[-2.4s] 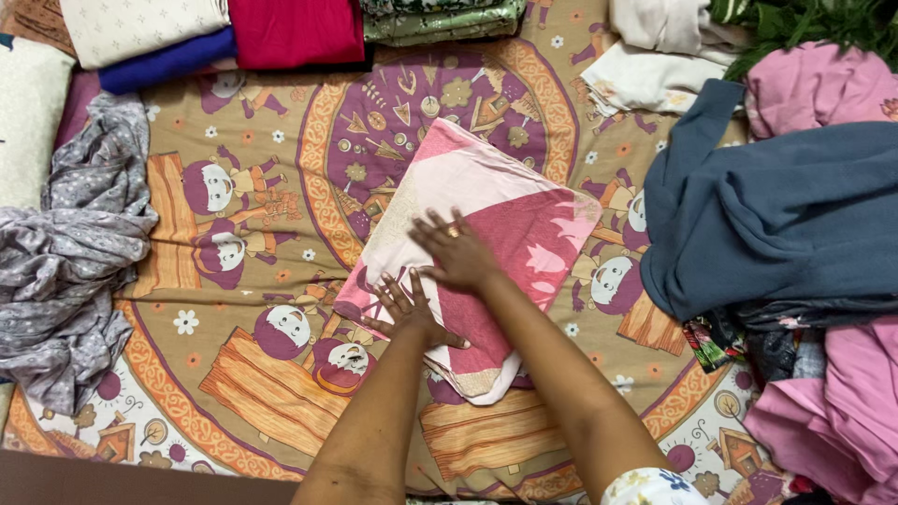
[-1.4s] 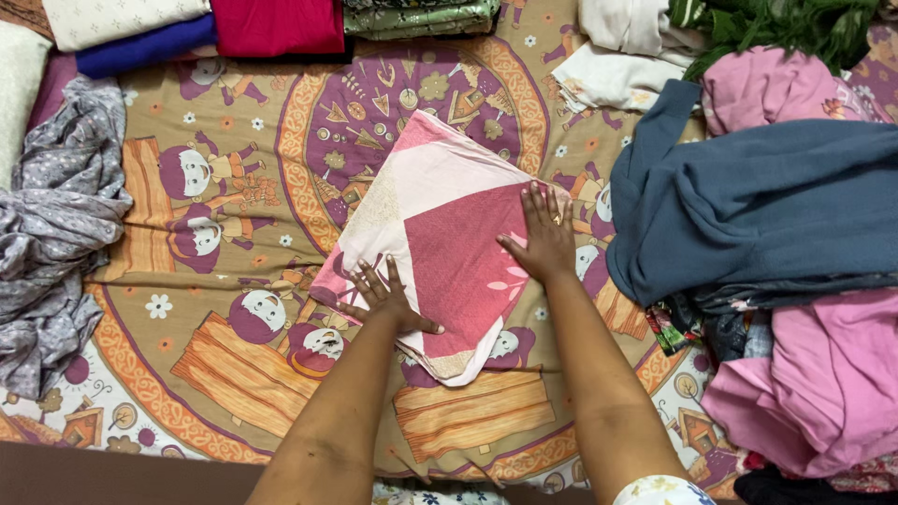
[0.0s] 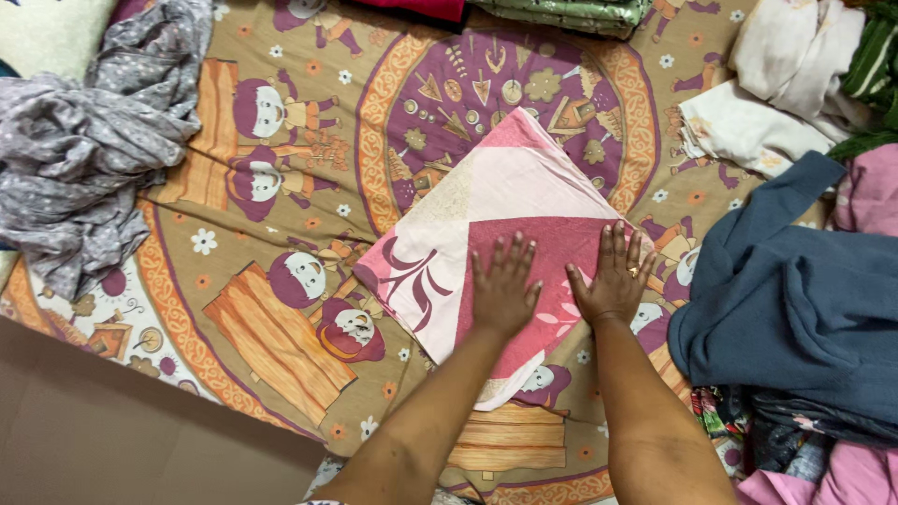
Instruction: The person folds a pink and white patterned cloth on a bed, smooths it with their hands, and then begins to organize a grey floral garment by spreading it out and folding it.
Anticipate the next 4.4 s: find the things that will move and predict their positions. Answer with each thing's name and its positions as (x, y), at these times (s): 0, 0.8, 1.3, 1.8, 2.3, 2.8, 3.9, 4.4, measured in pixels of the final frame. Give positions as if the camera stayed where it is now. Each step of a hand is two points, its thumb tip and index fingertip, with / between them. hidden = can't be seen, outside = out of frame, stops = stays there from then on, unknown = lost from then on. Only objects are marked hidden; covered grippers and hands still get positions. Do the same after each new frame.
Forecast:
left hand: (542, 279)/(528, 237) (550, 257)/(554, 212) (545, 191)/(541, 146) (561, 171)/(587, 135) (571, 245)/(569, 202) (588, 222)/(595, 176) (452, 276)/(445, 235) (409, 284)/(403, 244)
right hand: (568, 262)/(608, 225) (570, 264)/(608, 226) (566, 264)/(605, 227) (562, 268)/(599, 230) (559, 272)/(599, 234) (561, 269)/(604, 231) (500, 268)/(558, 257) (422, 341)/(467, 291)

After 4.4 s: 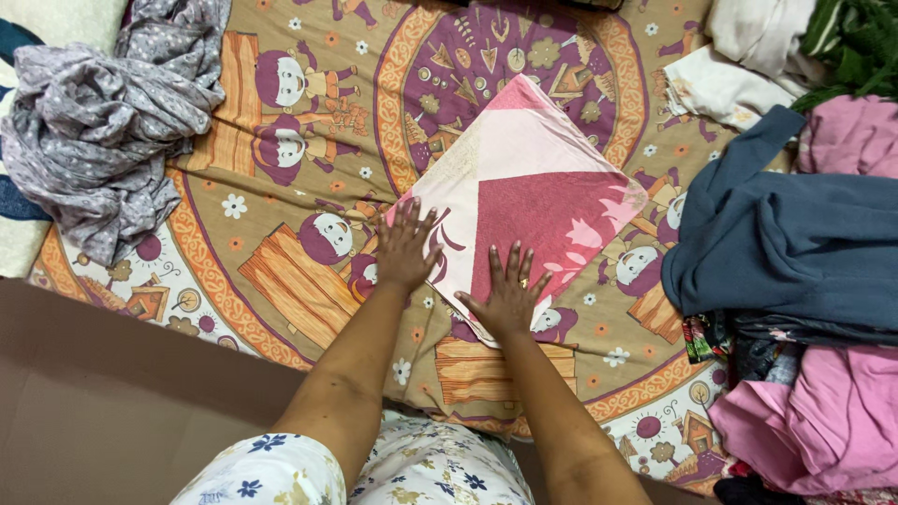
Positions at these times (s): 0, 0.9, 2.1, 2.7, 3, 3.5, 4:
pink and white patterned cloth: (515, 210) (512, 187) (559, 144) (515, 221) (513, 221) (522, 173) (519, 168)
left hand: (441, 244)/(434, 207) (400, 204)/(391, 201) (447, 205)/(438, 211) (418, 300)/(420, 283) (412, 289)/(429, 278) (443, 139)/(443, 147) (447, 130)/(418, 97)
right hand: (457, 295)/(495, 245) (505, 314)/(497, 277) (659, 252)/(641, 222) (583, 321)/(571, 301) (584, 321)/(562, 302) (608, 189)/(611, 184) (604, 156)/(602, 168)

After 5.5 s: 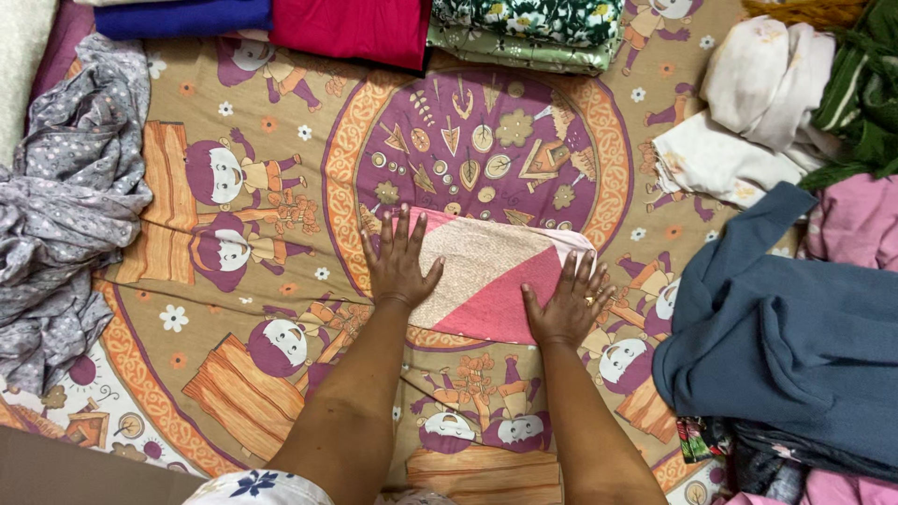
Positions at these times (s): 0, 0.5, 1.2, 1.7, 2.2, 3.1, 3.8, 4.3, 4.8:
pink and white patterned cloth: (484, 275) (484, 275) (484, 275) (484, 275) (484, 275) (484, 275) (484, 275) (478, 285) (520, 322)
left hand: (440, 257)/(421, 213) (438, 258)/(420, 215) (424, 260)/(404, 216) (432, 257)/(409, 218) (469, 252)/(436, 213) (461, 241)/(424, 194) (456, 247)/(419, 203) (413, 245)/(414, 225) (403, 290)/(402, 293)
right hand: (524, 283)/(576, 251) (452, 269)/(475, 234) (532, 263)/(580, 231) (535, 259)/(584, 227) (536, 259)/(586, 226) (470, 289)/(513, 253) (518, 266)/(538, 226) (555, 274)/(562, 245) (627, 336)/(636, 332)

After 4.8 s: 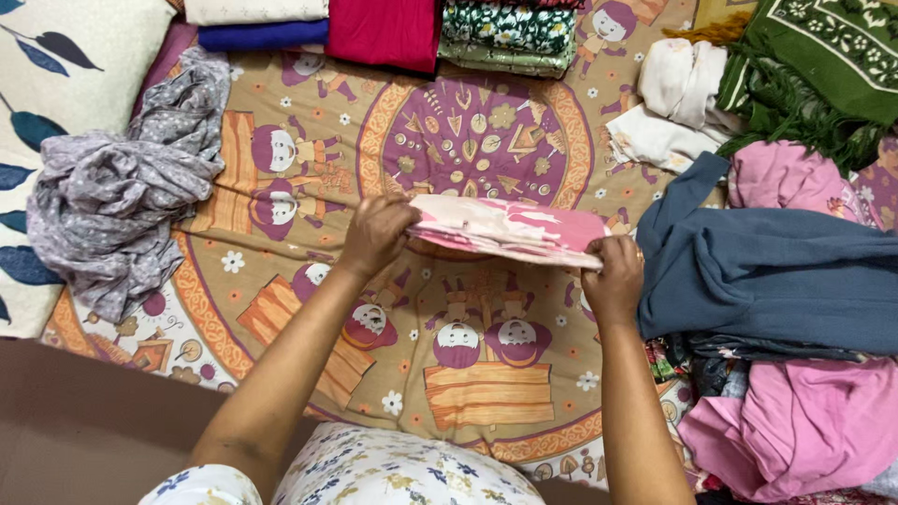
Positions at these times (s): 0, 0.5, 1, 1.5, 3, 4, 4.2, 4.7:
pink and white patterned cloth: (505, 231) (516, 185) (483, 250) (473, 244) stops
left hand: (418, 215)/(417, 214) (414, 167)/(419, 155) (401, 299)/(398, 286) (444, 277)/(442, 244) (445, 242)/(433, 206) stops
right hand: (587, 254)/(592, 249) (607, 208)/(620, 205) (553, 309)/(547, 297) (454, 288)/(469, 256) (480, 254)/(510, 219) stops

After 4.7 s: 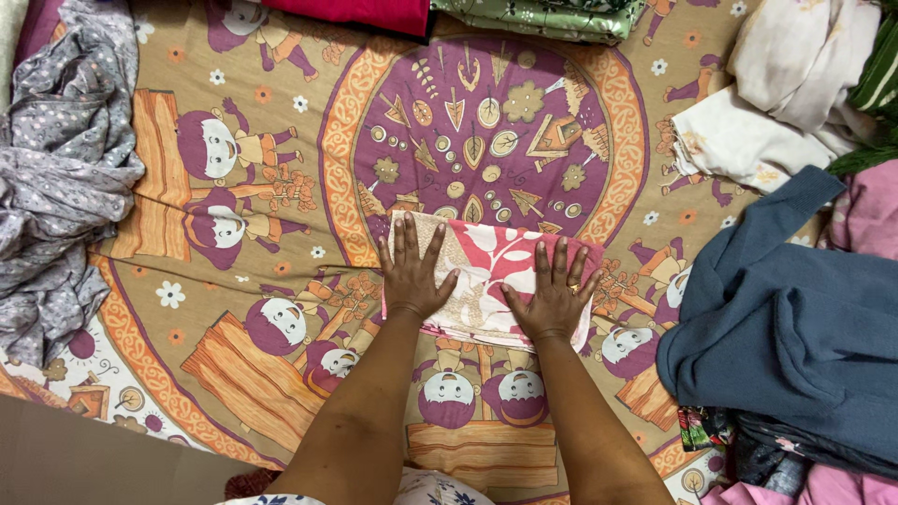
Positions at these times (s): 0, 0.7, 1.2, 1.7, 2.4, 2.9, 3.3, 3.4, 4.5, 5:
pink and white patterned cloth: (490, 282) (490, 282) (490, 282) (490, 282) (496, 274) (540, 292) (570, 271) (561, 270) (474, 306) (470, 313)
left hand: (455, 268)/(440, 222) (451, 270)/(437, 224) (452, 269)/(438, 223) (444, 258)/(426, 215) (420, 269)/(409, 243) (520, 313)/(510, 248) (480, 326)/(465, 277) (470, 316)/(465, 274) (415, 317)/(407, 323) (457, 321)/(486, 291)
right hand: (502, 284)/(542, 240) (455, 283)/(463, 245) (522, 277)/(575, 243) (504, 317)/(579, 285) (432, 335)/(476, 282) (496, 302)/(504, 276) (566, 304)/(550, 280) (558, 302)/(545, 281) (527, 308)/(516, 313) (494, 352)/(523, 322)

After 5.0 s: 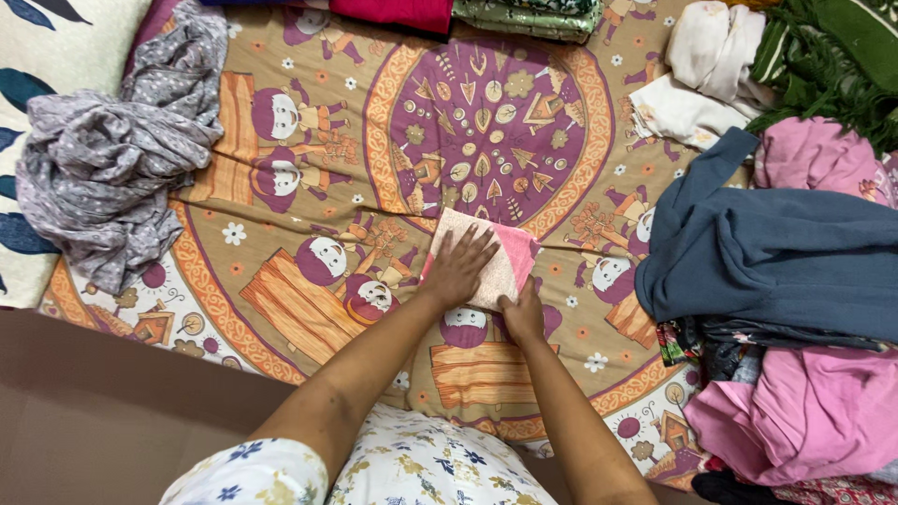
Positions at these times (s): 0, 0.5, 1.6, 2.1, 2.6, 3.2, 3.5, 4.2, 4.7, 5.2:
pink and white patterned cloth: (480, 261) (480, 265) (469, 262) (469, 262) (469, 262) (489, 264) (494, 266) (441, 184) (356, 48) outside
left hand: (469, 271)/(492, 241) (474, 273)/(462, 236) (456, 265)/(448, 226) (455, 262)/(447, 222) (460, 262)/(452, 222) (468, 264)/(434, 233) (466, 263)/(446, 249) (386, 172)/(374, 157) (307, 41)/(301, 27) outside
right hand: (501, 296)/(522, 272) (515, 271)/(525, 276) (469, 263)/(501, 228) (468, 259)/(500, 224) (474, 260)/(506, 226) (500, 269)/(551, 258) (522, 272)/(538, 273) (495, 193)/(505, 195) (412, 90)/(426, 64) outside

